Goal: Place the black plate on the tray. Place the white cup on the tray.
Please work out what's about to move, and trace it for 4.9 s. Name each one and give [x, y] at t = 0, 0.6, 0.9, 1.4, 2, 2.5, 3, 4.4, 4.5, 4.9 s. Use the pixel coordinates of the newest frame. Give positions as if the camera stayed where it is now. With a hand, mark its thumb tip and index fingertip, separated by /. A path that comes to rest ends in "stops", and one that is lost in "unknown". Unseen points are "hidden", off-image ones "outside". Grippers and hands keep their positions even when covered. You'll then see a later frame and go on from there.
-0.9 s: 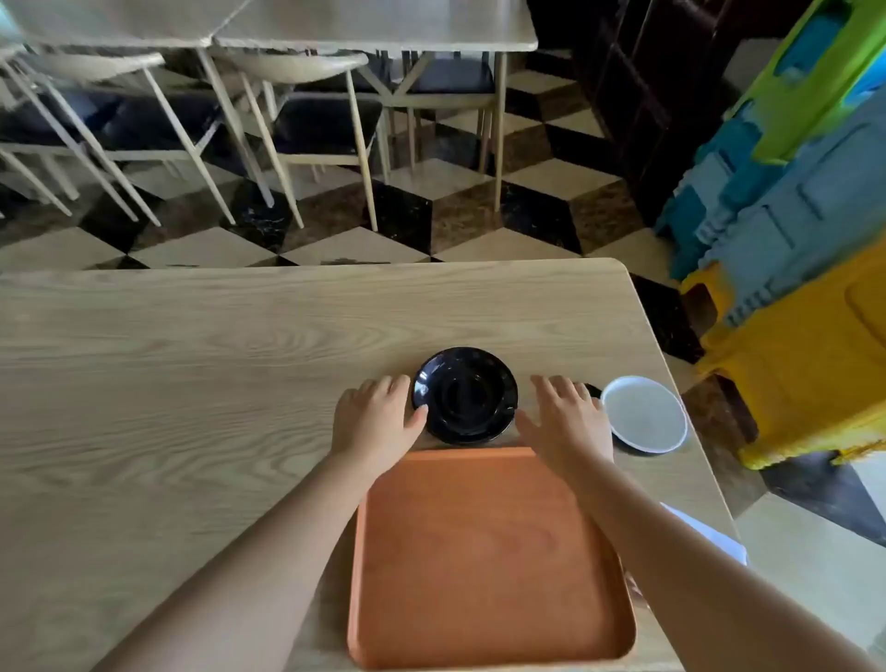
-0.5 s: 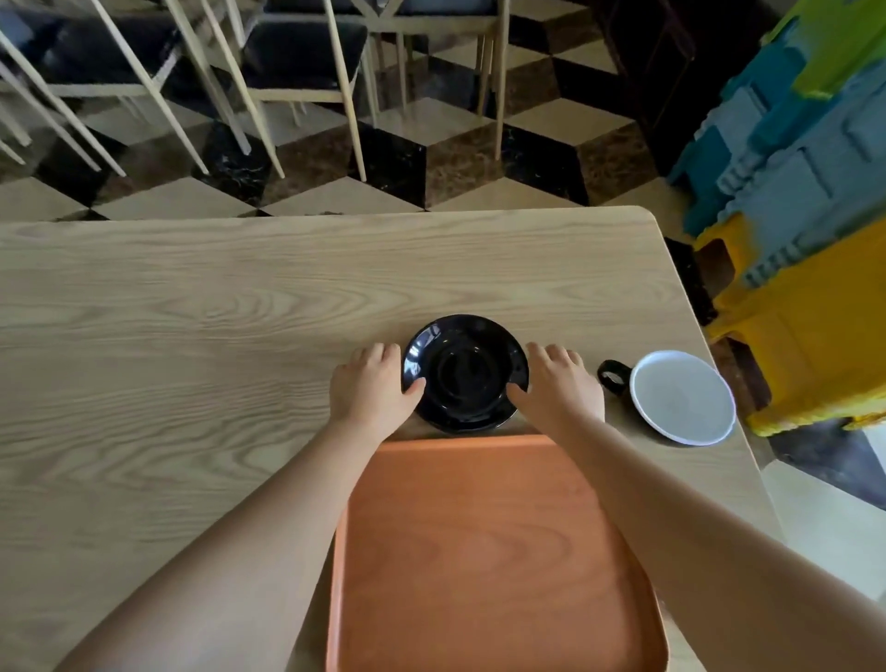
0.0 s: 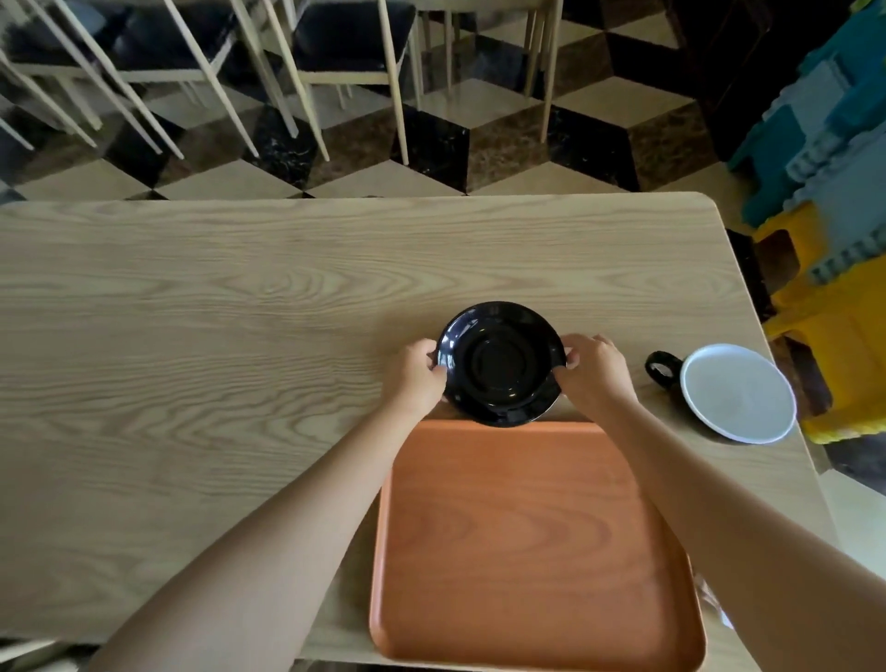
black plate: [501, 363] [446, 479] [447, 485] [446, 485] [437, 480] stops
white cup with black handle: [735, 395] [735, 395] [735, 395] [735, 395] [735, 395] [729, 394] [664, 413] [623, 456] stops
left hand: [435, 367]/[448, 358] [374, 487]/[382, 444] [377, 490]/[381, 449] [377, 485]/[372, 449] [637, 436]/[646, 369] [690, 414]/[688, 366] [613, 466]/[605, 416] [713, 556]/[712, 519] [738, 549]/[751, 516] [756, 561]/[788, 506]
right hand: [563, 369]/[552, 344] [518, 488]/[499, 455] [519, 494]/[494, 464] [513, 493]/[500, 461] [696, 456]/[735, 401] [718, 443]/[753, 397] [670, 472]/[722, 369] [766, 561]/[792, 505] [789, 583]/[817, 532] [783, 590]/[821, 538]

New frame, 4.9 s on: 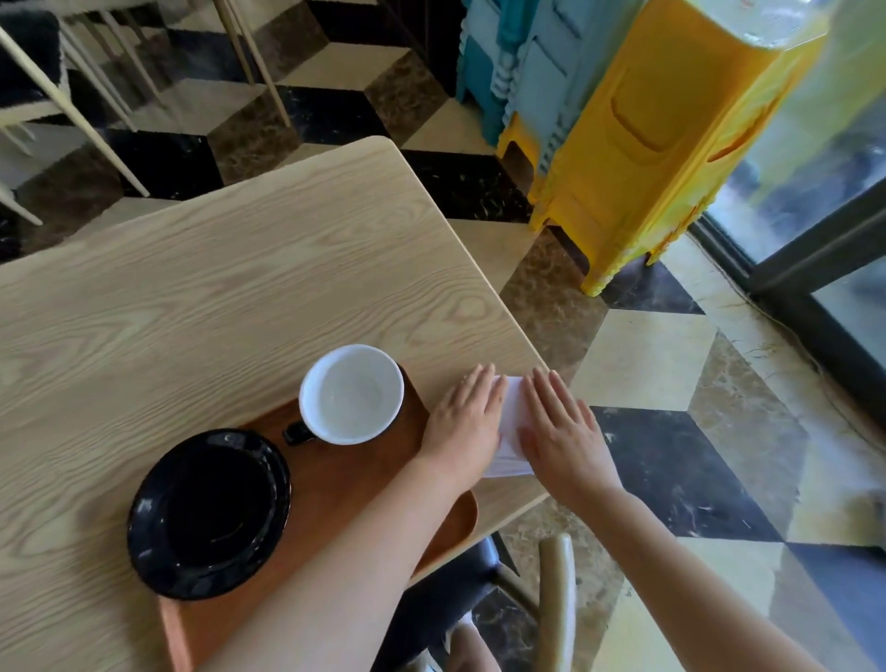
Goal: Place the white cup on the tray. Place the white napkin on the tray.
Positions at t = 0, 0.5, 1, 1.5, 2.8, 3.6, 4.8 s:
black plate: [209, 513] [209, 513] [209, 513] [209, 513] [220, 505] [223, 546] [211, 552]
white cup with black handle: [352, 395] [352, 395] [352, 395] [352, 395] [352, 395] [352, 395] [332, 419]
folded white napkin: [514, 427] [523, 440] [417, 508] [383, 507] [386, 521] stops
left hand: [496, 415]/[501, 363] [492, 420]/[482, 404] [382, 530]/[353, 477] [372, 558]/[360, 523] [242, 640]/[228, 575] outside/[235, 621] [308, 479]/[302, 459]
right hand: [520, 426]/[530, 374] [538, 401]/[533, 390] [456, 459]/[462, 438] [439, 502]/[406, 468] [310, 567]/[283, 527] [321, 605]/[288, 576] [376, 456]/[374, 416]

